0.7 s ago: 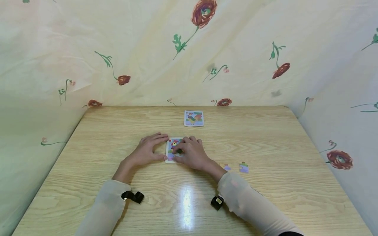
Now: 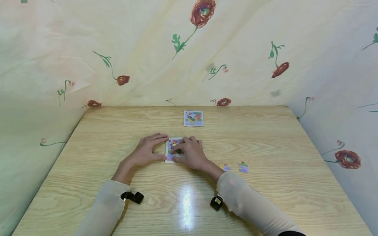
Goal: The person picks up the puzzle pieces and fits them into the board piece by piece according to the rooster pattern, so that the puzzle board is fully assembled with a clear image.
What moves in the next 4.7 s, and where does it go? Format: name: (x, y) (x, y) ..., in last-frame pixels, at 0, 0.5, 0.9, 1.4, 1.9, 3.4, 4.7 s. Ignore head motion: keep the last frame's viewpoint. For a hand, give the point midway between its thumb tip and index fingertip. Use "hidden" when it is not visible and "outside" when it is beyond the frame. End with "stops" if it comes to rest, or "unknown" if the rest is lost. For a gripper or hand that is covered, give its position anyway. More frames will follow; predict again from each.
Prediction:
yellow and purple puzzle piece: (225, 167) (225, 167) (225, 167) (225, 167) hidden (221, 165) (179, 155)
right hand: (177, 157) (176, 158) (176, 159) (177, 157) (205, 157) (230, 167) (188, 157)

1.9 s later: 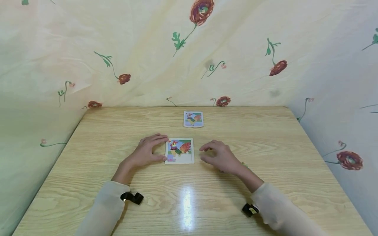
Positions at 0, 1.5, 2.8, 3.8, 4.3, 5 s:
yellow and purple puzzle piece: hidden (222, 163) (179, 154) stops
right hand: (206, 154) (231, 164) (188, 154) (189, 158) (188, 157) (184, 157)

